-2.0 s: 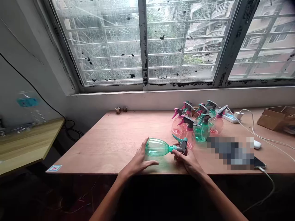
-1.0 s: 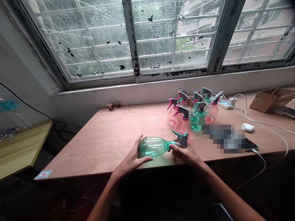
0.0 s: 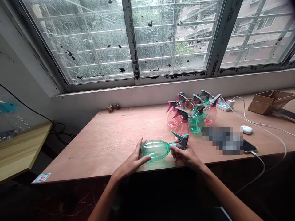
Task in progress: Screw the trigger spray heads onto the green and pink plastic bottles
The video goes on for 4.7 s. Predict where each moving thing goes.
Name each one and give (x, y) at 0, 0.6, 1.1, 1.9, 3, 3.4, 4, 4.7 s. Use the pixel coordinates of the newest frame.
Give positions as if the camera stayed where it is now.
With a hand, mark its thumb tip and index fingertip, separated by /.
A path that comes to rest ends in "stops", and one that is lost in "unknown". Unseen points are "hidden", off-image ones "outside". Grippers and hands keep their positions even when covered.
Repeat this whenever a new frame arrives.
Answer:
left hand: (150, 156)/(143, 136) (152, 165)/(142, 135) (151, 163)/(143, 136) (149, 161)/(145, 138) (149, 161)/(142, 136) (150, 164)/(145, 139) (150, 162)/(144, 137) (149, 159)/(144, 136)

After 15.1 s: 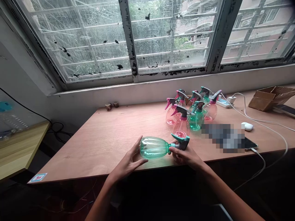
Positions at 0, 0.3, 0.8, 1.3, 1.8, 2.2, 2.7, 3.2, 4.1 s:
green spray bottle with trigger head: (160, 148) (160, 148) (162, 148) (158, 164) (155, 162) (158, 154) (170, 138) (160, 118) (155, 113)
left hand: (147, 160)/(142, 136) (147, 159)/(143, 136) (146, 160)/(143, 137) (134, 147)/(146, 140) (146, 166)/(144, 151) (154, 161)/(155, 145) (165, 150)/(160, 126) (160, 128)/(158, 115) (134, 120)/(132, 117)
right hand: (170, 147)/(172, 148) (170, 146)/(172, 152) (172, 144)/(175, 155) (170, 175)/(167, 163) (169, 146)/(170, 157) (171, 143)/(176, 156) (175, 138)/(176, 136) (154, 139)/(152, 129) (134, 122)/(137, 118)

